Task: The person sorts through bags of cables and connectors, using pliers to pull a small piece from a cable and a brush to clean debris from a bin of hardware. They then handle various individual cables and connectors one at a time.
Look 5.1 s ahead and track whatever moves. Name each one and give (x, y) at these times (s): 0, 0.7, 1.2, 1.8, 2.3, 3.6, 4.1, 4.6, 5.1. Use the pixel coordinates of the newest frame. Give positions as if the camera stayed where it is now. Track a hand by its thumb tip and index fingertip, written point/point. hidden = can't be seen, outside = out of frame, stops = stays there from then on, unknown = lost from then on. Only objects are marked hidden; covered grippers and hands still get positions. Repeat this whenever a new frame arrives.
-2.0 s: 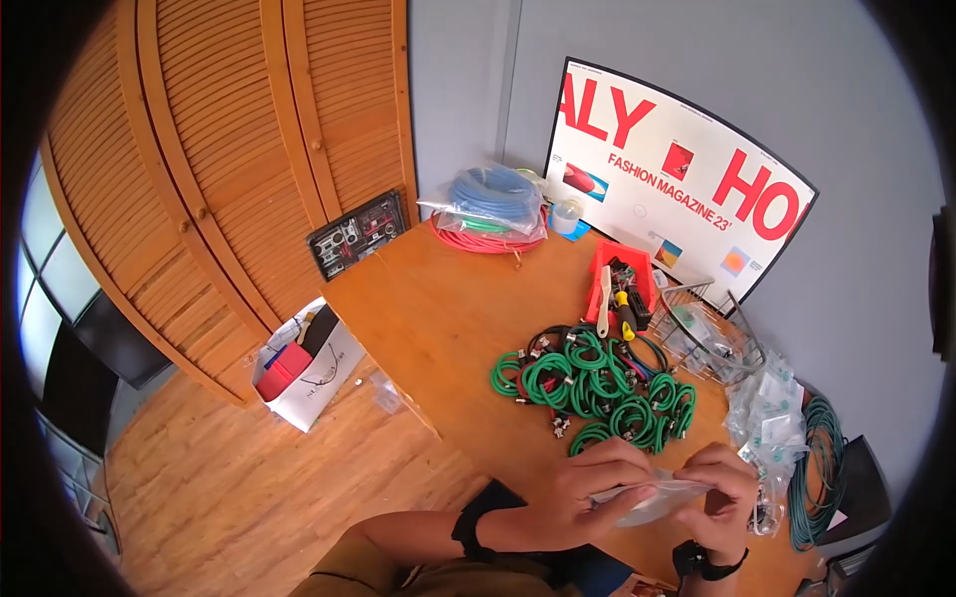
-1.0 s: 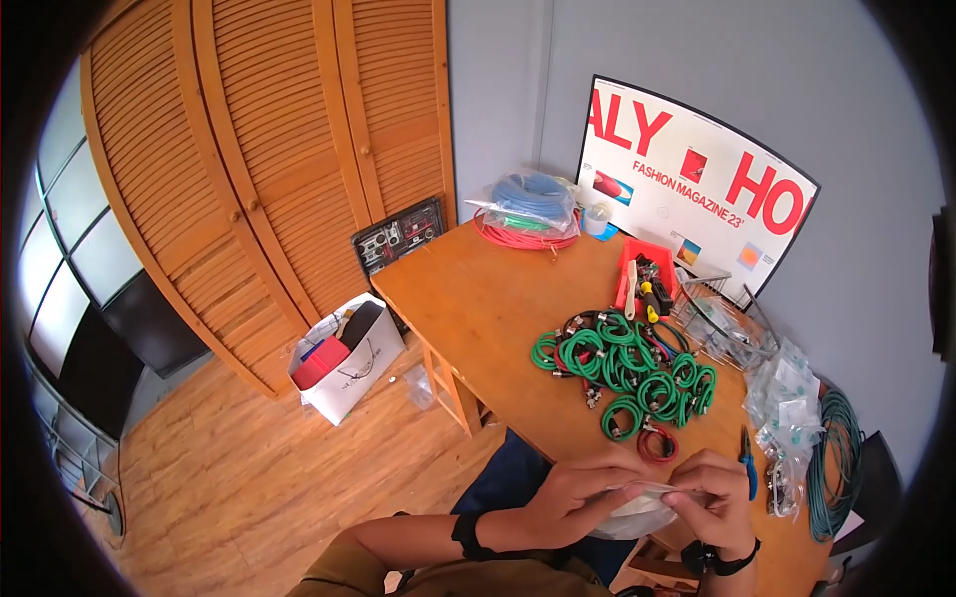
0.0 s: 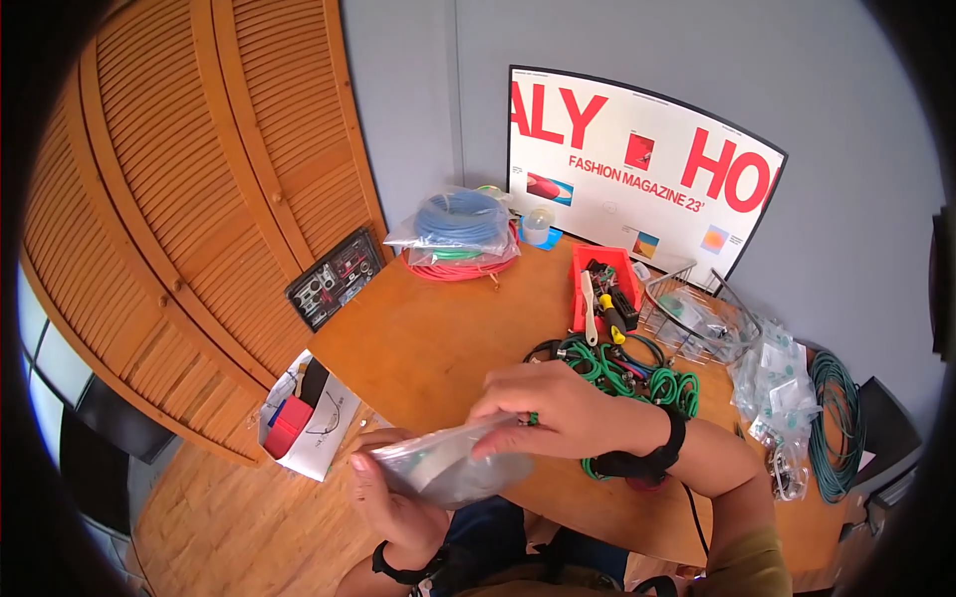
small clear zip bag of parts: (453, 464) (438, 384) (518, 275) (530, 309) stops
clear double-cup plastic container: (787, 472) (787, 472) (787, 472) (787, 472) (787, 472) (787, 472) (788, 467) (793, 469) (729, 467)
left hand: (349, 457)/(403, 448) (345, 415)/(359, 370) (462, 411)/(439, 380) (490, 422)/(494, 404) (661, 507)/(678, 478) (653, 486)/(664, 445) (658, 493)/(646, 498) (662, 497)/(678, 477) (674, 509)/(686, 454)
right hand: (480, 452)/(487, 437) (451, 336)/(455, 341) (549, 261)/(546, 262) (755, 414)/(744, 415) (743, 523)/(749, 518) (776, 485)/(795, 468) (781, 483)/(805, 463) (788, 481)/(808, 467) (723, 493)/(748, 460)

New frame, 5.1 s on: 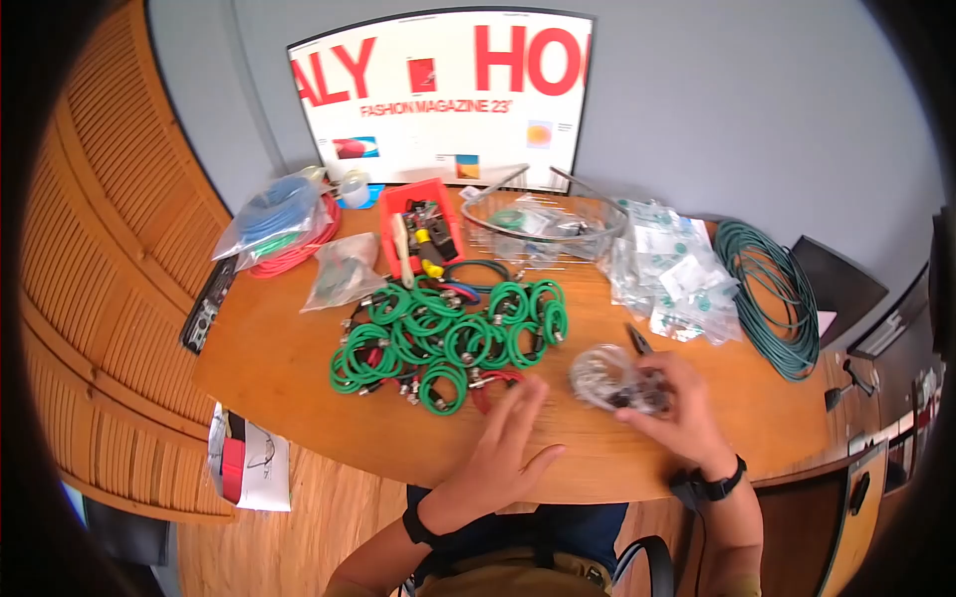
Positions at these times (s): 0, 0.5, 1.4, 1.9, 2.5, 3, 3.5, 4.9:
clear double-cup plastic container: (618, 382) (571, 414) (564, 409) (588, 399) (600, 366) (594, 371) (594, 372) (565, 371)
left hand: (561, 448)/(540, 381) (577, 446)/(539, 400) (569, 446)/(537, 396) (579, 441)/(560, 389) (584, 418)/(620, 381) (576, 429)/(617, 390) (586, 427)/(628, 397) (547, 429)/(597, 395)
right hand: (621, 416)/(642, 367) (620, 429)/(621, 357) (675, 360)/(682, 347) (607, 399)/(610, 355) (628, 366)/(621, 334) (586, 447)/(628, 331) (591, 428)/(630, 335) (594, 435)/(630, 340)

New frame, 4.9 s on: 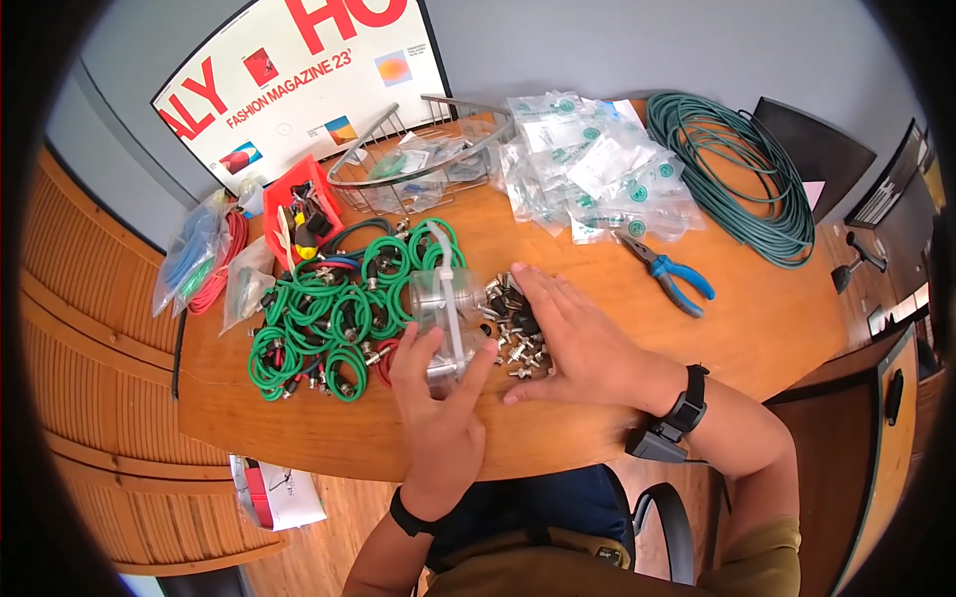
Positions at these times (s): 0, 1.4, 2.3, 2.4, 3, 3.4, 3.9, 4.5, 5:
clear double-cup plastic container: (448, 325) (412, 335) (517, 353) (525, 366) (541, 232) (528, 214) stops
small white cap connector: hidden hidden hidden hidden (516, 285) (516, 285) (578, 224) hidden hidden
left hand: (449, 399)/(491, 349) (414, 401)/(446, 363) (516, 426)/(476, 356) (520, 435)/(481, 367) (499, 407)/(497, 383) (465, 392)/(461, 368) (437, 293)/(419, 230) (347, 245)/(365, 234) (293, 250)/(315, 294)
right hand: (513, 394)/(525, 266) (519, 396)/(519, 266) (548, 363)/(536, 234) (557, 376)/(522, 263) (543, 256)/(591, 222) (530, 253)/(564, 218) (569, 243)/(565, 231) (570, 231)/(572, 217) (524, 328)/(523, 298)

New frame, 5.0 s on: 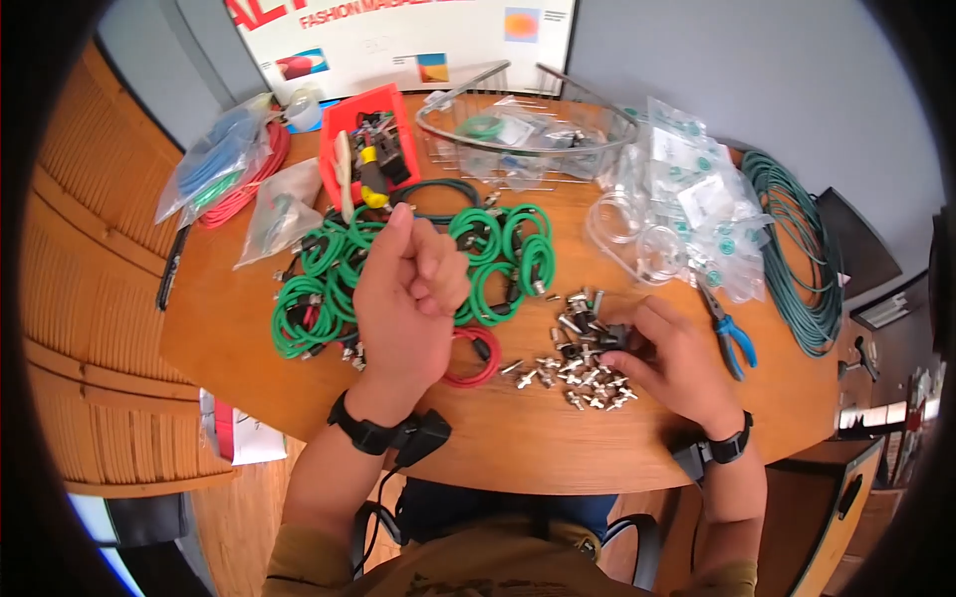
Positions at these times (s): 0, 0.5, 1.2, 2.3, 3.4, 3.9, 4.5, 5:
chunky black connector: (614, 339) (684, 256) (662, 266) (662, 266) (662, 266) hidden hidden hidden
left hand: (396, 208)/(415, 275) (464, 233)/(456, 291) (484, 244)/(473, 299) (490, 250)/(477, 301) (492, 254)/(479, 306) unknown
right hand: (613, 357)/(619, 326) (689, 270)/(696, 255) (692, 277)/(696, 264) (607, 335)/(609, 322) (647, 310)/(657, 302) (642, 320)/(646, 315) (646, 325)/(645, 303) (666, 284)/(670, 271)

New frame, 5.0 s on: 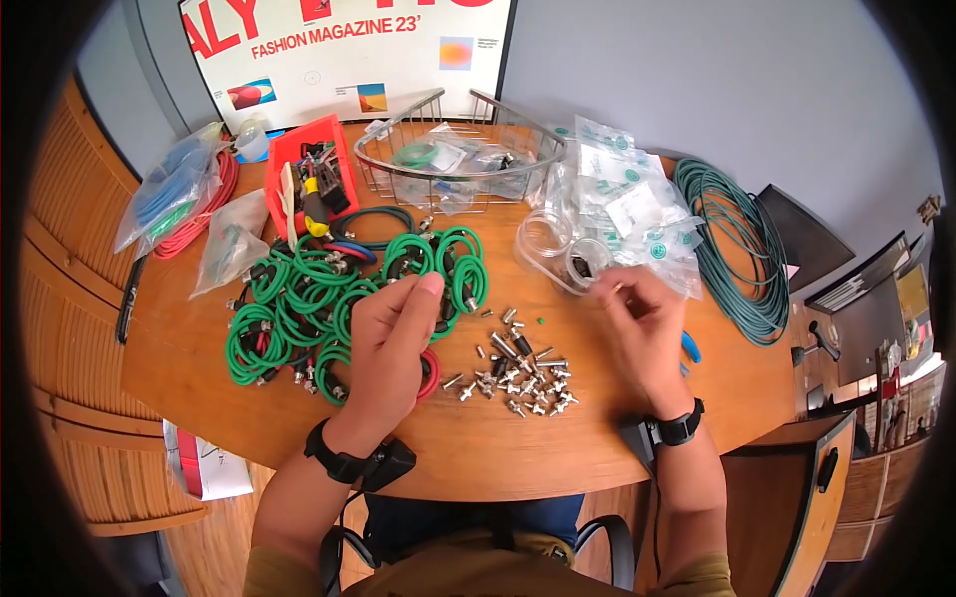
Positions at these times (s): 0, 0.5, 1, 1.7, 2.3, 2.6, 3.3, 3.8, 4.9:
black plug with metal tip: (521, 342) (528, 338) (591, 264) hidden hidden hidden hidden hidden hidden
silver barrel connector: (503, 345) (503, 345) (503, 345) (483, 353) hidden hidden hidden hidden hidden
right hand: (596, 292)/(599, 279) (537, 351)/(535, 331) (611, 278)/(616, 262) (494, 340)/(495, 329) (611, 277)/(611, 265) (517, 371)/(508, 356) (564, 339)/(559, 330) (572, 366)/(564, 355) (568, 385)/(560, 369)

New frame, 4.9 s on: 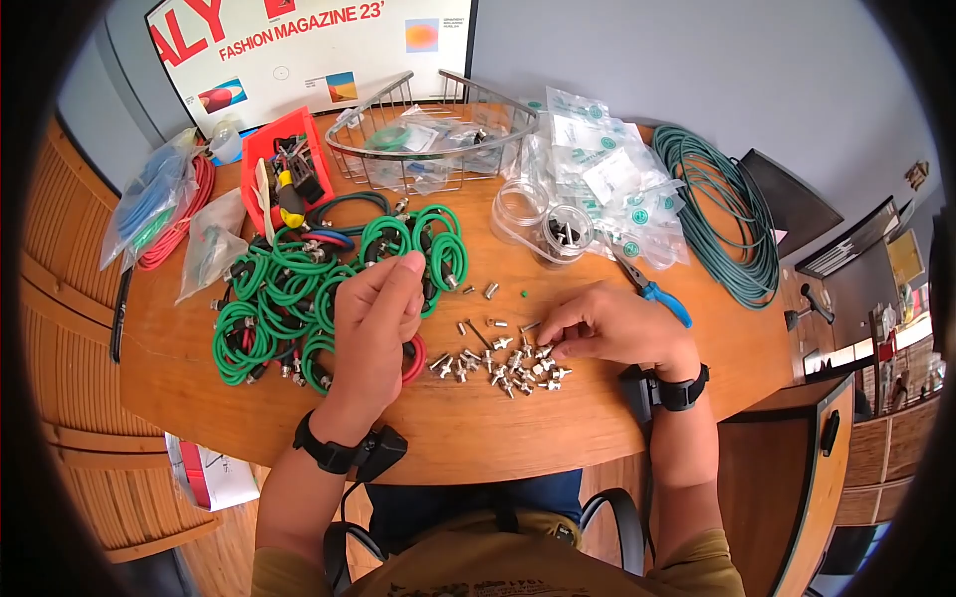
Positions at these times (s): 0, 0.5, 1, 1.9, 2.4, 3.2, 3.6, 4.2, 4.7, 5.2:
clear double-cup plastic container: (542, 221) (542, 221) (529, 222) (536, 231) (522, 222) (536, 242) stops
small silver connector: (544, 351) (556, 212) hidden hidden hidden hidden hidden hidden hidden hidden
right hand: (556, 357)/(546, 342) (565, 226)/(565, 215) (525, 230)/(521, 221) (550, 272)/(545, 255) (531, 231)/(524, 210) (507, 352)/(498, 336) (520, 292)/(519, 274) (519, 363)/(512, 349) (544, 294)/(542, 269) (544, 377)/(533, 347)

